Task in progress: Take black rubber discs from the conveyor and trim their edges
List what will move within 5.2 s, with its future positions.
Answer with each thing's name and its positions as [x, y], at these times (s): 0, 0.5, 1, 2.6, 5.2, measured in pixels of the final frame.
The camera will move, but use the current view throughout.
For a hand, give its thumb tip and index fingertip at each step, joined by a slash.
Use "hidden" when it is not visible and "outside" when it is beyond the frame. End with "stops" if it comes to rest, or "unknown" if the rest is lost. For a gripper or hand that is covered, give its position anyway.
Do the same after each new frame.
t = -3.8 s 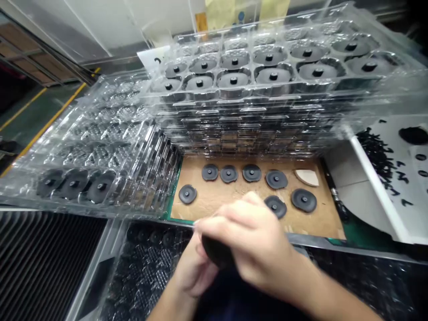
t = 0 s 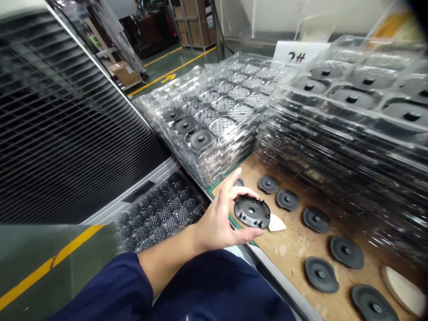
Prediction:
black rubber disc: [252, 212] [268, 244] [273, 262] [161, 103] [161, 103]
left hand: [263, 232]/[245, 170] [285, 275]/[281, 200] [282, 292]/[289, 216] [157, 96]/[153, 92] [318, 295]/[331, 289]

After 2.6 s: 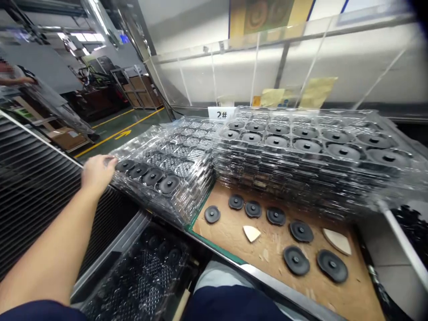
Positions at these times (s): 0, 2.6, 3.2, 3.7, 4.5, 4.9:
black rubber disc: hidden outside [283, 305] [205, 280] [237, 215] [239, 210]
left hand: [124, 162]/[119, 159] [295, 279]/[301, 267] [278, 318]/[291, 288] [193, 293]/[202, 255] [234, 216]/[231, 207] [235, 213]/[231, 203]

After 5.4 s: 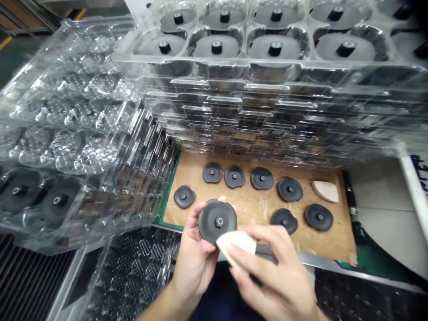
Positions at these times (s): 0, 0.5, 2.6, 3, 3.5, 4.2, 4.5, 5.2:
black rubber disc: [218, 222] [219, 230] hidden [240, 245] [233, 227] [250, 261] [260, 261] [260, 260]
white wedge-shaped sponge: [236, 246] [230, 219] [215, 276] [274, 269] [274, 271] [245, 281] [266, 267] [294, 213]
left hand: [213, 242]/[205, 206] [230, 239]/[210, 209] unknown
right hand: [241, 249]/[229, 235] [236, 244]/[219, 225] [260, 279]/[237, 291] [273, 256]/[266, 253] [282, 272]/[270, 257] [275, 293]/[254, 275] [291, 282]/[270, 272] [302, 221]/[291, 206]

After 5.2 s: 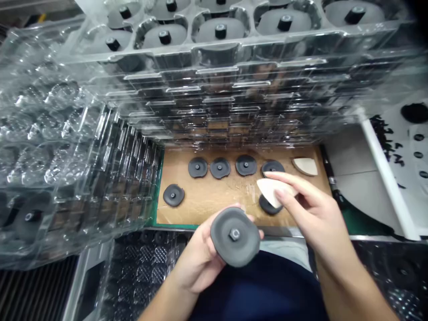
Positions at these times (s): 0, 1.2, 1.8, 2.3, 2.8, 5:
black rubber disc: [235, 236] [220, 239] [209, 225] [211, 236] [210, 226] [207, 242]
white wedge-shaped sponge: [274, 191] [205, 218] [198, 226] [235, 245] [196, 243] [242, 218]
left hand: [217, 242]/[238, 208] [213, 247]/[227, 207] [211, 234]/[214, 198] [200, 271]/[213, 205] [204, 263]/[225, 215] [196, 262]/[216, 213]
right hand: [275, 195]/[265, 184] [231, 227]/[205, 230] [233, 233]/[210, 212] [242, 246]/[221, 238] [218, 236]/[195, 241] [253, 214]/[242, 206]

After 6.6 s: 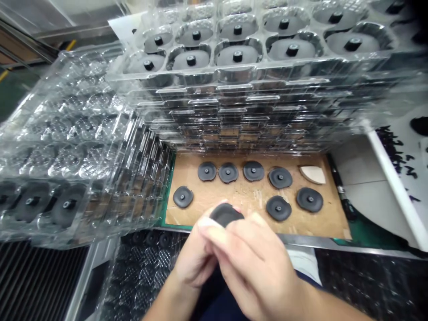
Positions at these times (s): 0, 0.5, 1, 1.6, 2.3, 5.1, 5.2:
black rubber disc: [225, 217] [224, 230] [221, 249] [205, 226] [226, 253] [86, 162] [86, 162]
black rubber disc: hidden hidden hidden hidden hidden [319, 245] [279, 247]
white wedge-shaped sponge: [209, 226] [243, 233] [233, 215] [227, 203] stops
left hand: [223, 230]/[225, 205] [213, 251]/[224, 205] [208, 249]/[233, 210] [173, 227]/[202, 201] [234, 282]/[204, 213] [274, 264]/[269, 211] [268, 265]/[265, 210]
right hand: [235, 245]/[212, 231] [249, 235]/[229, 229] [229, 212]/[207, 215] [240, 210]/[230, 209] [236, 270]/[227, 261] [300, 257]/[312, 209] [266, 265]/[273, 217]

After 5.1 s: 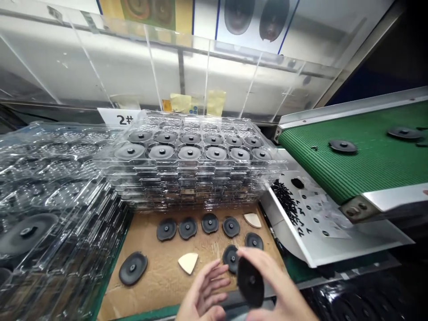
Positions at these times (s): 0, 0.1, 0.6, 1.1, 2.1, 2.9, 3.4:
black rubber disc: [250, 281] [226, 295] [148, 286] [151, 259] [163, 280] [169, 286] [163, 279]
white wedge-shaped sponge: [189, 262] [189, 262] [187, 264] [181, 247] [188, 269] [203, 250] [198, 291]
left hand: [219, 311]/[218, 260] [215, 315]/[216, 260] [133, 300]/[147, 270] [141, 272]/[144, 250] [147, 292]/[161, 255] [160, 315]/[158, 267] [156, 296]/[157, 258]
right hand: [244, 302]/[240, 249] outside/[219, 263] [185, 276]/[189, 259] [178, 264]/[169, 253] [191, 267]/[176, 268] [199, 280]/[185, 269] [204, 295]/[191, 288]

